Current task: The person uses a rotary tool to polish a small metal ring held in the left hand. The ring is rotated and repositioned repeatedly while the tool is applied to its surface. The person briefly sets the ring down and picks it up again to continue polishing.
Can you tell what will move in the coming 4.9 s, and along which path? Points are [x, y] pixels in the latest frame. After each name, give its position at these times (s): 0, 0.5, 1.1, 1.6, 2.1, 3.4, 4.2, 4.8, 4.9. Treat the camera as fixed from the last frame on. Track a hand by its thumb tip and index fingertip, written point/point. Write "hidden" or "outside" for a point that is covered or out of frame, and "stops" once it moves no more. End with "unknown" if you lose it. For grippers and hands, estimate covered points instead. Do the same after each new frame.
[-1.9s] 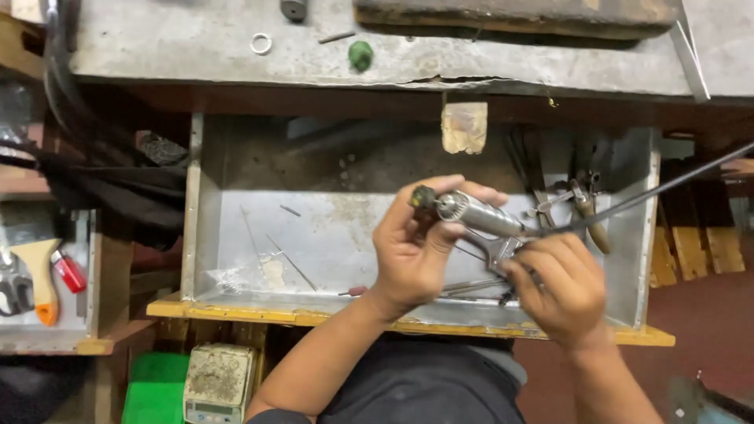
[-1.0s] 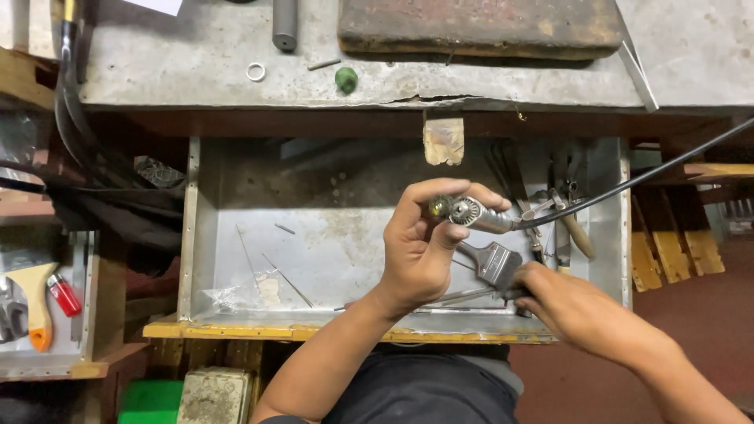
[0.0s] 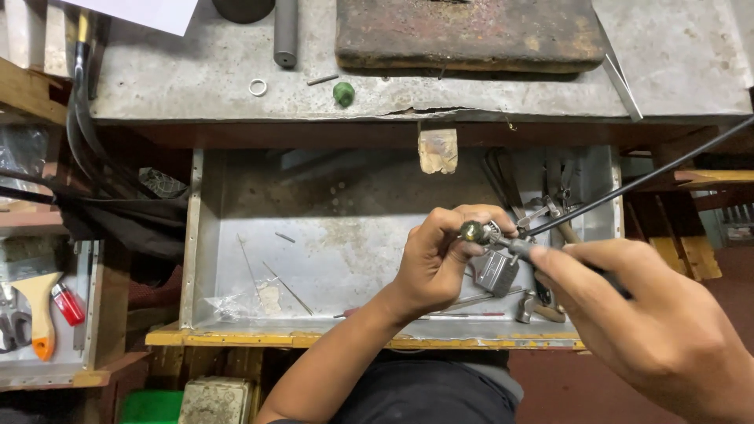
silver rotary tool handpiece: [497, 236] [501, 239] [502, 242] [504, 249] [516, 251] [526, 243] [552, 219] [547, 228] [544, 222]
black-handled chuck key: [565, 264] [550, 263] [573, 272] [552, 268] [556, 276] hidden [499, 273] stops
green polishing compound lump: [343, 93] [343, 93] [343, 93] [343, 93] [343, 93] [337, 83] [380, 280] [403, 225] [401, 191]
left hand: [475, 243]/[476, 234] [471, 236]/[489, 222] [489, 253]/[489, 226] [484, 251]/[496, 235] [506, 268]/[522, 244] [352, 90]/[335, 68] [347, 203]/[355, 172] [407, 240]/[411, 225] [412, 207]/[411, 188]
right hand: [562, 282]/[539, 251] [547, 301]/[549, 265] [547, 297]/[537, 261] [569, 292]/[557, 256] [551, 298]/[568, 279] [504, 247]/[492, 225] [510, 210]/[512, 191] [503, 215]/[509, 195] [499, 209]/[508, 189]

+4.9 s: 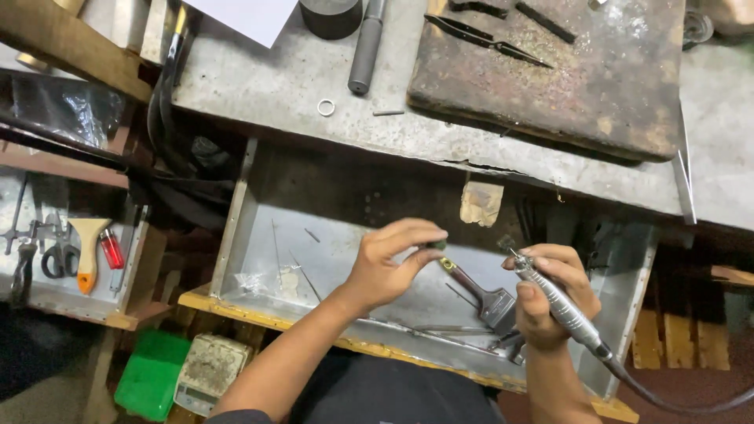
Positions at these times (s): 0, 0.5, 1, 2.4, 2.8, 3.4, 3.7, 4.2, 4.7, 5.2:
silver rotary tool handpiece: [563, 309] [535, 265] [534, 264] [527, 264] [534, 269] [533, 267] [534, 266] [546, 268] [543, 269] [530, 267]
green polishing compound lump: [436, 244] [469, 202] [462, 201] [469, 205] [406, 140] [383, 126] stops
small silver ring: [325, 107] [325, 107] [325, 107] [325, 107] [325, 107] [328, 110] [376, 143] [465, 205] [469, 207] [467, 212]
left hand: [441, 254]/[445, 238] [473, 212]/[469, 192] [473, 209]/[469, 190] [476, 210]/[466, 199] [414, 147]/[401, 135] [333, 118]/[326, 111] [394, 153]/[380, 157] [475, 217]/[472, 189] [471, 216]/[474, 194] [471, 214]/[476, 201]
right hand: [524, 282]/[537, 264] [496, 239]/[513, 223] [496, 238]/[516, 222] [485, 236]/[503, 221] [501, 243]/[515, 222] [497, 240]/[514, 223] [497, 239]/[512, 225] [509, 246]/[522, 232] [496, 251]/[512, 233] [480, 247]/[500, 230]

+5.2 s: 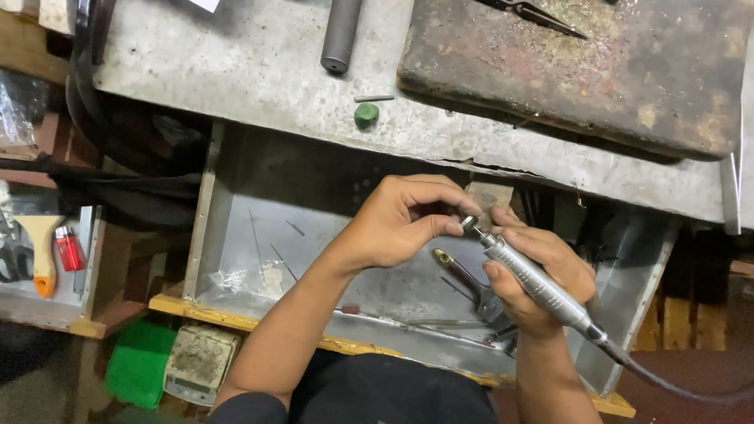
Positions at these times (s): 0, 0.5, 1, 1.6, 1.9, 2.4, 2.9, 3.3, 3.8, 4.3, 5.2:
silver rotary tool handpiece: [540, 286] [537, 285] [535, 283] [537, 281] [539, 282] [555, 286] [532, 285] [539, 283] [562, 292] [553, 291] [534, 284]
right hand: [482, 260]/[505, 239] [480, 256]/[502, 237] [477, 255]/[503, 236] [480, 257]/[504, 239] [479, 255]/[502, 238] [497, 262]/[517, 239] [478, 257]/[505, 240] [479, 257]/[505, 240] [515, 264]/[533, 242] [502, 265]/[522, 245] [474, 256]/[499, 236]

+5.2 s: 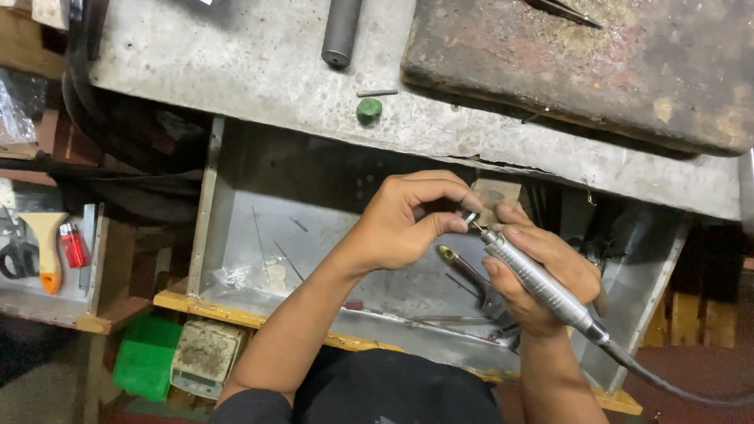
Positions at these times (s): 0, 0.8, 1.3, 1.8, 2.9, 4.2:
silver rotary tool handpiece: [541, 284] [541, 284] [570, 280] [539, 283] [568, 289] [543, 278]
right hand: [480, 255]/[505, 234] [483, 254]/[507, 235] [516, 256]/[534, 232] [481, 256]/[508, 236] [520, 263]/[538, 239] [483, 253]/[509, 234]

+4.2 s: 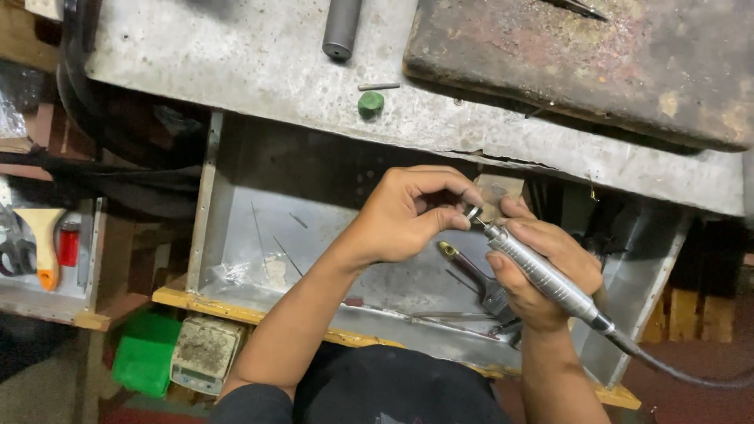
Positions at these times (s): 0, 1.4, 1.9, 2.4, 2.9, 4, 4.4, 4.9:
silver rotary tool handpiece: [544, 274] [572, 290] [569, 287] [567, 287] [562, 286] [569, 278] [550, 279] [569, 279]
left hand: [478, 219]/[482, 202] [474, 220]/[482, 201] [466, 210]/[472, 184] [471, 221]/[466, 196] [478, 226]/[480, 200] stops
right hand: [484, 249]/[510, 230] [522, 268]/[541, 245] [521, 265]/[538, 243] [519, 264]/[537, 240] [505, 261]/[527, 241] [505, 255]/[527, 231] [491, 259]/[516, 237] [506, 256]/[527, 232]

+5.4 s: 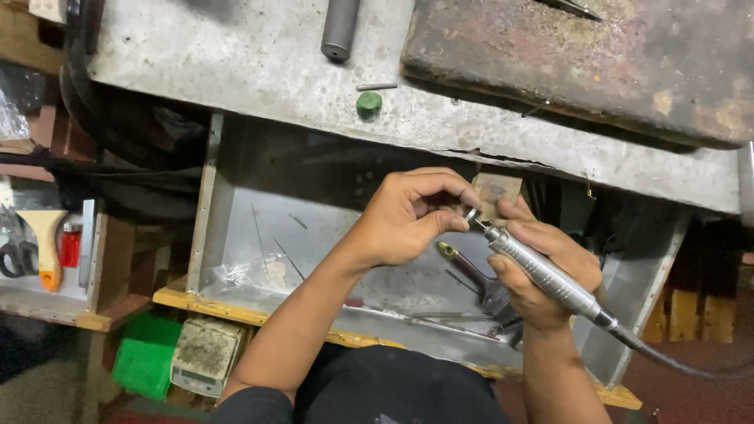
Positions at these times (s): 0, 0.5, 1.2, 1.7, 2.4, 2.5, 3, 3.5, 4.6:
silver rotary tool handpiece: [545, 274] [588, 288] [581, 292] [565, 284] [543, 275] [543, 275] [552, 277] [546, 284] [557, 280]
left hand: [475, 219]/[478, 202] [472, 224]/[481, 202] [462, 242]/[468, 217] [476, 228]/[477, 198] [476, 224]/[479, 207] [476, 224]/[479, 207] [473, 222]/[476, 207] [475, 223]/[478, 206] [475, 214]/[464, 203]
right hand: [486, 254]/[511, 232] [546, 270]/[557, 236] [543, 276]/[556, 247] [513, 264]/[531, 239] [484, 254]/[507, 231] [482, 252]/[505, 232] [489, 254]/[510, 234] [486, 258]/[512, 238] [508, 255]/[530, 234]

